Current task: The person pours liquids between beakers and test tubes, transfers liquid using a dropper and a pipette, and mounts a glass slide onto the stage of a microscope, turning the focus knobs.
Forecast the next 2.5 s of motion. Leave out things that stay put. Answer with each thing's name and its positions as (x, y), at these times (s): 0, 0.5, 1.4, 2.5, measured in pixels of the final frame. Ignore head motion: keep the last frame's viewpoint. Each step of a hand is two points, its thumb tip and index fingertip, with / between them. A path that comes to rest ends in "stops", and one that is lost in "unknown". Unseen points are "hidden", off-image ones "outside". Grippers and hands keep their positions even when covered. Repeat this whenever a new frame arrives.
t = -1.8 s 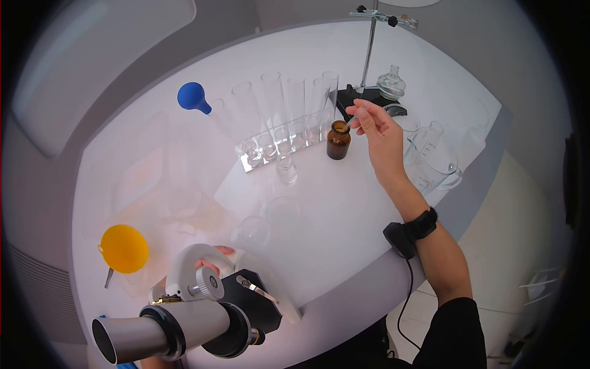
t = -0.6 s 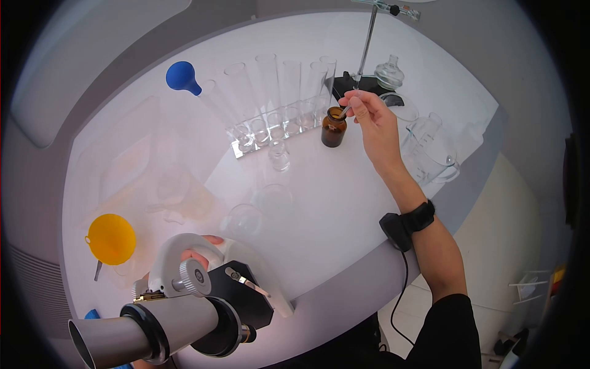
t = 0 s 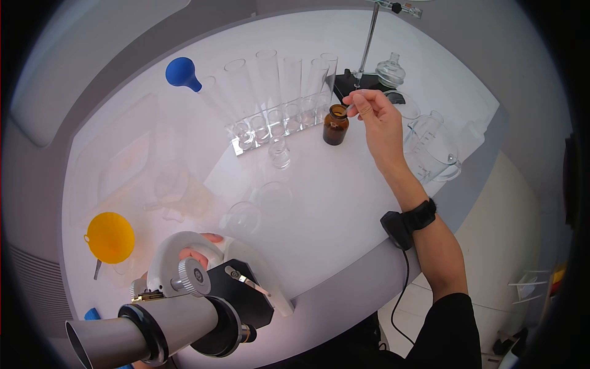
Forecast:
clear plastic dropper: (351, 106) (362, 97) (318, 148) (297, 167)
left hand: (217, 266)/(219, 261) (213, 266)/(216, 262) (196, 272)/(200, 270) (213, 270)/(217, 255)
right hand: (358, 95)/(351, 96) (386, 82)/(378, 78) (339, 130)/(325, 127) (307, 157)/(299, 158)

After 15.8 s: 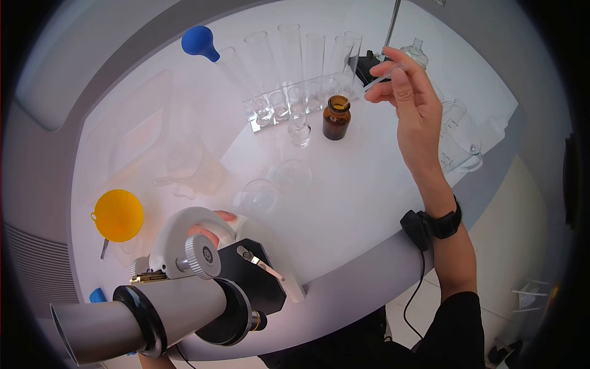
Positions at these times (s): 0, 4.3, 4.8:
clear plastic dropper: (379, 80) (363, 92) (363, 93)
right hand: (402, 71)/(384, 55) (371, 82)/(374, 71) (312, 200)/(320, 171)

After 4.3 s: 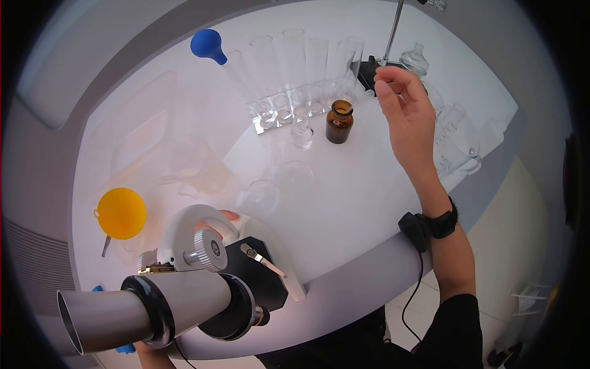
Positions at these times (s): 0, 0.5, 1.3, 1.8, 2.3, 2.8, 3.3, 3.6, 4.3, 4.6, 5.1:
glass microscope slide: hidden (309, 185) (312, 177) (321, 193) (333, 285) (294, 293) hidden hidden hidden hidden hidden
right hand: (373, 87)/(376, 76) (313, 202)/(322, 174) (320, 188)/(319, 171) (332, 201)/(327, 184) (355, 283)/(333, 276) (312, 294)/(291, 280) (300, 280)/(281, 260) (290, 277)/(277, 263) (283, 280)/(271, 267) (280, 284)/(270, 269) (278, 279)/(269, 264)

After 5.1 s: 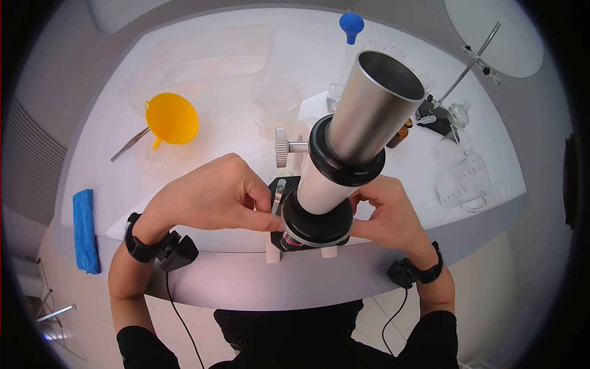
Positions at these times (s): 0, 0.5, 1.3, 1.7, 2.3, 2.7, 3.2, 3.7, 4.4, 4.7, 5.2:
left hand: (276, 224)/(250, 222) (276, 221)/(256, 223) (277, 220)/(254, 224) (277, 219)/(251, 222) (277, 217)/(252, 221) (277, 216)/(248, 221) (280, 221)/(250, 226) (282, 222)/(251, 226) (284, 221)/(253, 225) (282, 222)/(250, 224) (264, 219)/(259, 186)
right hand: (338, 220)/(336, 202) (339, 219)/(338, 205) (338, 217)/(331, 199) (339, 216)/(332, 201) (340, 218)/(333, 202) (339, 217)/(331, 200) (339, 219)/(328, 199) (340, 217)/(329, 198) (338, 215)/(328, 197) (338, 217)/(328, 196) (366, 182)/(356, 170)

